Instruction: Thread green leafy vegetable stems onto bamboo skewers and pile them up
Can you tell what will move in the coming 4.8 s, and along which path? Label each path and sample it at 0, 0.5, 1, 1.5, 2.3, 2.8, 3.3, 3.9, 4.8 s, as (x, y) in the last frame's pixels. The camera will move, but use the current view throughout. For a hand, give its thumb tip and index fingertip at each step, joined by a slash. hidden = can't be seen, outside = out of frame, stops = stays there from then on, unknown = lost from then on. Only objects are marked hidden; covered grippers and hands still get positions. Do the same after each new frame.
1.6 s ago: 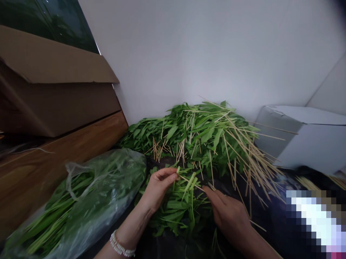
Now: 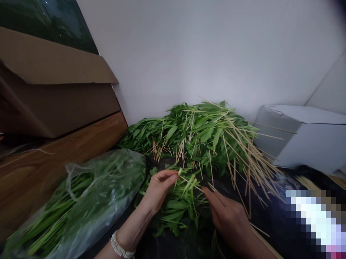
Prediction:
bamboo skewer with greens: (196, 186) (195, 188) (195, 188) (235, 179) (197, 185) (197, 185) (197, 186) (196, 188) (196, 190)
green leafy stem: (179, 174) (180, 176) (185, 182) hidden hidden hidden hidden hidden hidden
green leafy stem: hidden hidden hidden hidden (177, 171) (178, 173) (179, 174) (181, 177) (181, 180)
left hand: (179, 177)/(178, 174) (180, 178)/(180, 177) (183, 180)/(185, 181) (184, 184)/(186, 183) (178, 175)/(178, 172) (180, 176)/(180, 173) (181, 177)/(182, 175) (182, 179)/(183, 183) (183, 181)/(182, 180)
right hand: (214, 201)/(202, 190) (214, 202)/(201, 191) (213, 200)/(202, 190) (234, 183)/(229, 179) (214, 199)/(203, 190) (215, 198)/(202, 191) (215, 200)/(202, 191) (215, 201)/(201, 192) (213, 202)/(200, 193)

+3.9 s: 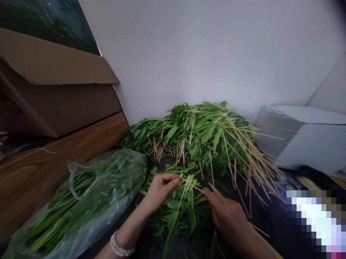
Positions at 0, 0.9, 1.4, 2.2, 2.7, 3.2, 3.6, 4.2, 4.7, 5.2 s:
bamboo skewer with greens: (197, 188) (196, 189) (196, 190) (213, 177) (198, 186) (197, 188) (197, 189) (196, 190) (196, 189) (190, 178)
green leafy stem: hidden hidden hidden hidden (178, 172) (181, 174) (182, 176) (182, 177) (183, 179) hidden
left hand: (183, 179)/(183, 183) (183, 181)/(182, 180) (185, 182)/(184, 182) (189, 190)/(194, 185) (179, 176)/(178, 171) (182, 178)/(180, 174) (184, 180)/(182, 176) (183, 179)/(182, 181) (186, 183)/(186, 183) (174, 172)/(171, 165)
right hand: (216, 201)/(202, 192) (213, 201)/(200, 193) (213, 201)/(200, 192) (221, 190)/(214, 186) (213, 199)/(203, 193) (213, 199)/(201, 193) (213, 200)/(201, 194) (212, 201)/(200, 194) (211, 201)/(199, 194) (213, 195)/(206, 191)

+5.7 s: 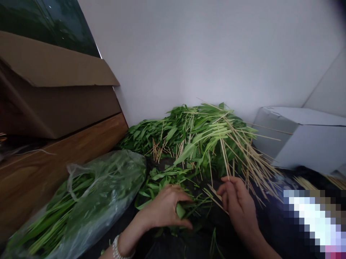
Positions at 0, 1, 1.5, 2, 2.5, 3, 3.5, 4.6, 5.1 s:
bamboo skewer with greens: (224, 155) (184, 154) (212, 98) (218, 119) (207, 126) stops
bamboo skewer with greens: hidden hidden hidden hidden hidden (210, 194) (210, 194) (196, 189) (196, 191)
green stem with broad leaf: hidden hidden hidden hidden (183, 215) (183, 215) (183, 215) (180, 197) (182, 207)
left hand: (193, 220)/(195, 202) (193, 161)/(198, 158) (210, 105)/(212, 108) (212, 111)/(210, 116) (188, 177)/(192, 181) (176, 177)/(182, 176) (172, 178)/(179, 178) (187, 185)/(186, 182) (190, 190)/(188, 186)
right hand: (227, 183)/(222, 181) (207, 199)/(201, 188) (203, 203)/(198, 189) (203, 203)/(196, 191) (209, 199)/(202, 200) (223, 197)/(222, 202) (220, 194)/(217, 197) (213, 201)/(199, 190) (212, 201)/(198, 190)

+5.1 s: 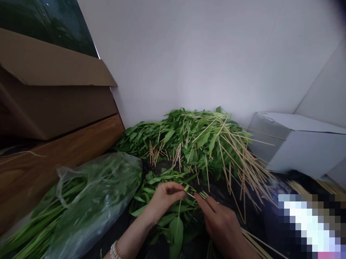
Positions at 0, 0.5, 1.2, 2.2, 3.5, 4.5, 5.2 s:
bamboo skewer with greens: (192, 196) (192, 197) (191, 194) (190, 200) (198, 191) (195, 192) (195, 193)
green stem with broad leaf: (178, 214) (178, 217) (177, 215) (180, 222) (186, 211) (182, 215) (182, 216)
left hand: (187, 196)/(185, 192) (191, 199)/(187, 194) (190, 195)/(188, 197) (178, 175)/(181, 175) (185, 191)/(187, 192) (179, 180)/(179, 178) (182, 182)/(182, 180)
right hand: (209, 208)/(195, 196) (209, 209)/(196, 198) (209, 209)/(196, 199) (210, 213)/(196, 203) (213, 202)/(203, 195) (209, 207)/(199, 196) (210, 206)/(199, 196)

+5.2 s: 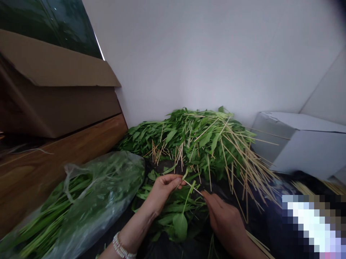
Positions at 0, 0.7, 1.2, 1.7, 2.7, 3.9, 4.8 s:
green leafy stem: (184, 177) (185, 177) (189, 185) hidden hidden hidden hidden
green leafy stem: hidden hidden hidden hidden hidden (168, 167) (182, 177)
left hand: (183, 179)/(184, 178) (185, 182)/(185, 181) (189, 186)/(187, 188) (167, 172)/(169, 172) (175, 186)/(176, 186) (167, 168)/(167, 165) (182, 180)/(183, 177)

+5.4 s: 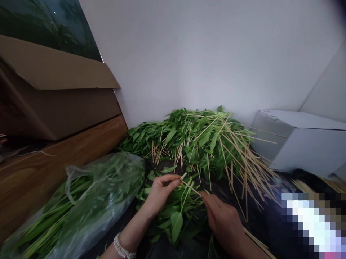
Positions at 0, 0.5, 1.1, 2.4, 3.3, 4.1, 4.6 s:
bamboo skewer with greens: (196, 191) (195, 192) (195, 194) (225, 182) (199, 215) (193, 193) (193, 192)
green stem with broad leaf: (181, 211) (180, 211) (179, 213) (207, 202) (187, 239) (178, 215) (179, 214)
green leafy stem: (182, 178) (184, 179) (187, 186) hidden hidden hidden hidden
left hand: (181, 181)/(182, 178) (182, 183)/(183, 178) (186, 187)/(186, 191) (170, 182)/(175, 176) (179, 186)/(183, 185) (175, 177)/(178, 175) (180, 181)/(181, 179)
right hand: (209, 203)/(198, 195) (207, 204)/(198, 196) (207, 205)/(196, 198) (230, 191)/(225, 188) (211, 220)/(198, 214) (207, 205)/(196, 196) (208, 205)/(196, 195)

